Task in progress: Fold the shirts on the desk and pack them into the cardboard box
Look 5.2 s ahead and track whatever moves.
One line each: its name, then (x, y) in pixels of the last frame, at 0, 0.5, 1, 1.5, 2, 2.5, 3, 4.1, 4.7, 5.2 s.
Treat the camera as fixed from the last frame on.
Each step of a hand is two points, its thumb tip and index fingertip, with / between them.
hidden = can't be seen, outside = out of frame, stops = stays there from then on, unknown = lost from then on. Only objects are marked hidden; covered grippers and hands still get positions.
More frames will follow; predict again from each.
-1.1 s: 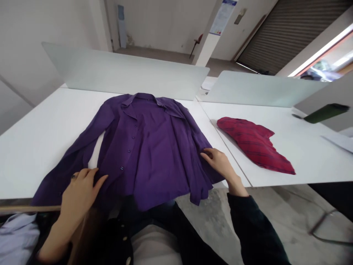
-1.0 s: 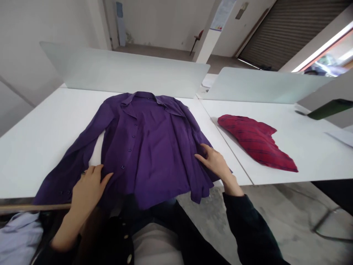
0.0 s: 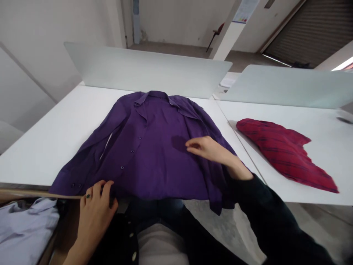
purple button-up shirt: (157, 146) (153, 147) (151, 148) (162, 148) (163, 148) (160, 145) (161, 146) (161, 146) (160, 145) (158, 153)
left hand: (110, 195)/(111, 183) (102, 200)/(109, 187) (98, 208)/(109, 196) (144, 201)/(150, 199) (161, 207)/(164, 201) (124, 197)/(134, 182) (121, 189)/(134, 185) (112, 182)/(114, 178) (111, 174)/(112, 173) unknown
right hand: (186, 149)/(184, 149) (142, 107)/(141, 105) (139, 104)/(139, 102) (162, 102)/(162, 100) (162, 103)/(163, 98) (168, 137)/(163, 134) (157, 217)/(151, 212) (171, 206)/(172, 224) (177, 118)/(175, 120) (163, 98)/(163, 97)

